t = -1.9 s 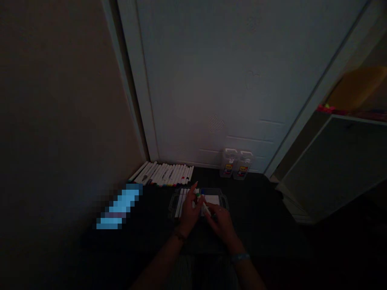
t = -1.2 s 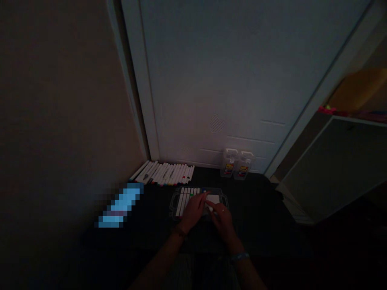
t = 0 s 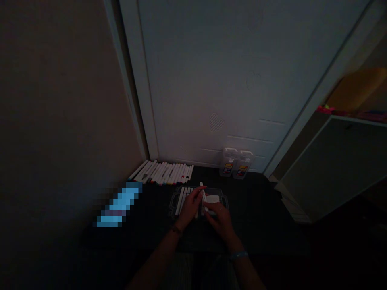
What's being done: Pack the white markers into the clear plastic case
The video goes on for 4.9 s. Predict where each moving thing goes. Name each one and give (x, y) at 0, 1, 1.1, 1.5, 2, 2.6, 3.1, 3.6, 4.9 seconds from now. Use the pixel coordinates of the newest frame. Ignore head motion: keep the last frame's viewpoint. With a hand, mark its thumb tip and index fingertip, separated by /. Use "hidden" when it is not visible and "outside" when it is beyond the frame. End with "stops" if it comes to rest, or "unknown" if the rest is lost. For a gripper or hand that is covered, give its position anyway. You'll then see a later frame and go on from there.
left hand: (203, 193)/(206, 186) (200, 200)/(209, 196) (201, 199)/(209, 195) (205, 198)/(209, 195) (202, 199)/(209, 195) (200, 199)/(207, 191) (202, 200)/(209, 193) (202, 200)/(209, 194) (204, 199)/(208, 196)

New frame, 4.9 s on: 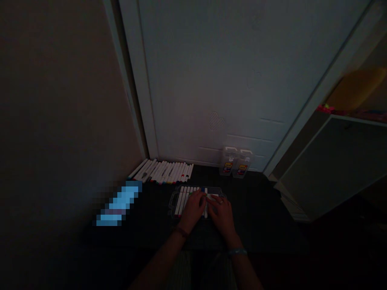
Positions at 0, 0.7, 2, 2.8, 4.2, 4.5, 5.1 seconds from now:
left hand: (204, 198)/(208, 195) (207, 198)/(209, 193) (210, 226)/(208, 199) (201, 214)/(200, 196) (203, 227)/(199, 198) stops
right hand: (211, 206)/(207, 199) (214, 204)/(210, 199) (219, 201)/(218, 194) (217, 201)/(215, 193) (213, 205)/(210, 196) (208, 207)/(202, 201) (206, 210)/(200, 204)

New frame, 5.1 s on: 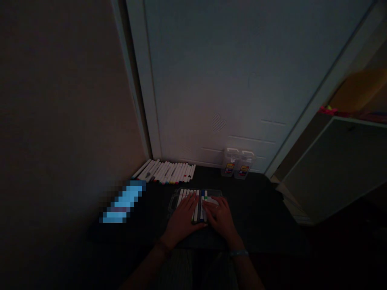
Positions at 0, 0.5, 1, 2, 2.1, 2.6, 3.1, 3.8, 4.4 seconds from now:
white marker: (193, 172) (193, 172) (193, 172) (193, 172) (193, 172) (193, 172) (196, 171) (207, 186) (209, 197)
right hand: (208, 210)/(202, 204) (207, 211)/(201, 207) (223, 200)/(219, 195) (221, 201)/(220, 195) (221, 201)/(220, 195) (223, 198)/(221, 193) (225, 196)/(223, 191) (222, 198)/(224, 188) (220, 200)/(219, 191)

